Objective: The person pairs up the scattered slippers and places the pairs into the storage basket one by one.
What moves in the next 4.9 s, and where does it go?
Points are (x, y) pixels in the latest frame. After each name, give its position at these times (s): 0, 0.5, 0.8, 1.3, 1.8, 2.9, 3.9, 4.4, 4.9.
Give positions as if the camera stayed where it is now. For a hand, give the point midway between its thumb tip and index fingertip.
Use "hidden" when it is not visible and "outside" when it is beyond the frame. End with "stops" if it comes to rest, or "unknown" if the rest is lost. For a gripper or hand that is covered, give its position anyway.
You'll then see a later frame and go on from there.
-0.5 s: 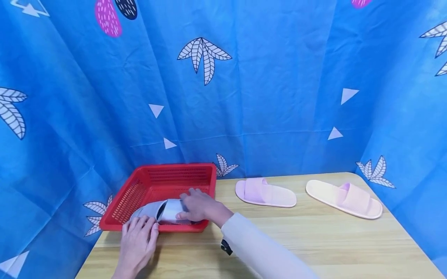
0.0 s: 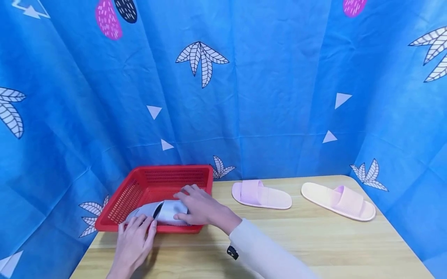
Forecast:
left hand: (150, 221) (153, 217) (156, 216) (164, 206) (174, 199) (212, 188) (238, 178) (251, 175) (256, 172)
right hand: (170, 209) (177, 205) (184, 204) (195, 200) (206, 198) (250, 190) (290, 178) (319, 172) (340, 171)

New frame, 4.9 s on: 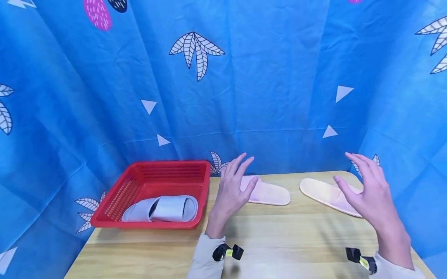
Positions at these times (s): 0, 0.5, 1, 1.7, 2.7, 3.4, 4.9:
right hand: (341, 168) (346, 170) (345, 174) (344, 180) (338, 195) (340, 198) (338, 200)

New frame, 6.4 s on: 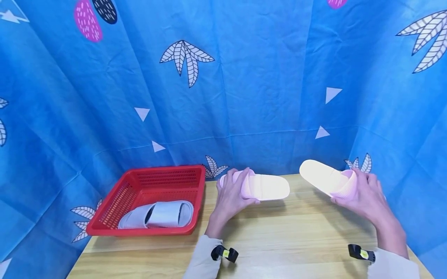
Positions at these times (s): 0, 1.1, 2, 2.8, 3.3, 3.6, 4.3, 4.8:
pink slipper: (254, 187) (244, 182) (230, 178) (219, 176) (219, 175) (220, 174) (226, 175) (229, 176)
pink slipper: (338, 182) (330, 177) (321, 175) (314, 177) (313, 177) (312, 177) (307, 179) (305, 179)
left hand: (252, 185) (241, 182) (227, 177) (214, 175) unknown
right hand: (341, 182) (333, 179) (323, 178) (317, 179) (318, 180) (318, 180) (312, 181) (310, 181)

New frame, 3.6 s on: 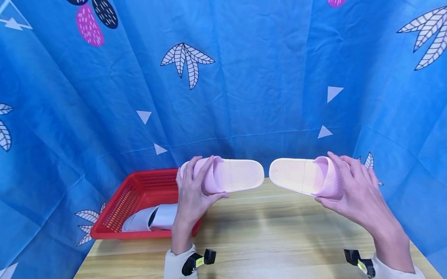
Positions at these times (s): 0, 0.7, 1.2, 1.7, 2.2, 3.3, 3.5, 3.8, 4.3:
pink slipper: (222, 175) (229, 176) (231, 177) (235, 177) (238, 179) (252, 185) stops
pink slipper: (315, 177) (310, 178) (308, 179) (304, 179) (299, 181) (298, 186) (297, 186) (295, 186) (293, 187)
left hand: (217, 175) (224, 177) (227, 178) (231, 179) (234, 179) (247, 184) stops
right hand: (321, 179) (315, 181) (313, 181) (309, 181) (304, 183) (294, 187) (293, 187) stops

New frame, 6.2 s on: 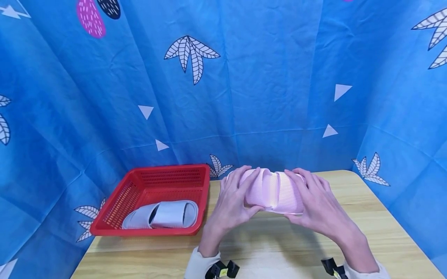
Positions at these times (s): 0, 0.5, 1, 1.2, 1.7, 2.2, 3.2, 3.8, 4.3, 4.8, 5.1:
pink slipper: (265, 189) (265, 189) (266, 189) (266, 190) (265, 190) (264, 188) (269, 185) (269, 186) (266, 185) (256, 181) (243, 177)
pink slipper: (286, 193) (284, 193) (283, 194) (283, 194) (282, 194) (283, 194) (289, 193) (289, 193) (285, 193) (275, 188) (263, 184)
left hand: (260, 190) (261, 191) (263, 192) (263, 191) (261, 191) (251, 190) (189, 202) (159, 213) (148, 223) (149, 228) (150, 229)
right hand: (283, 195) (281, 195) (280, 195) (279, 196) (279, 196) (280, 195) (286, 193) (284, 193) (280, 192) (271, 189) (259, 185)

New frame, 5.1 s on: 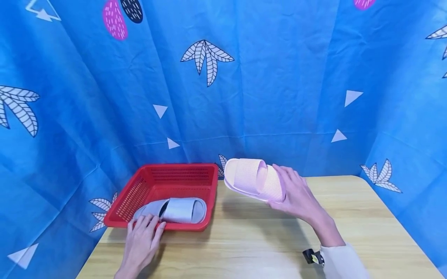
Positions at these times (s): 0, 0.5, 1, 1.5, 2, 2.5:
pink slipper: (252, 177) (228, 173) (208, 171) (190, 176) (180, 181) (171, 185)
pink slipper: (271, 184) (249, 179) (224, 174) (205, 176) (195, 179) (184, 182)
right hand: (268, 185) (244, 178) (223, 174) (205, 176) (193, 180) (181, 183)

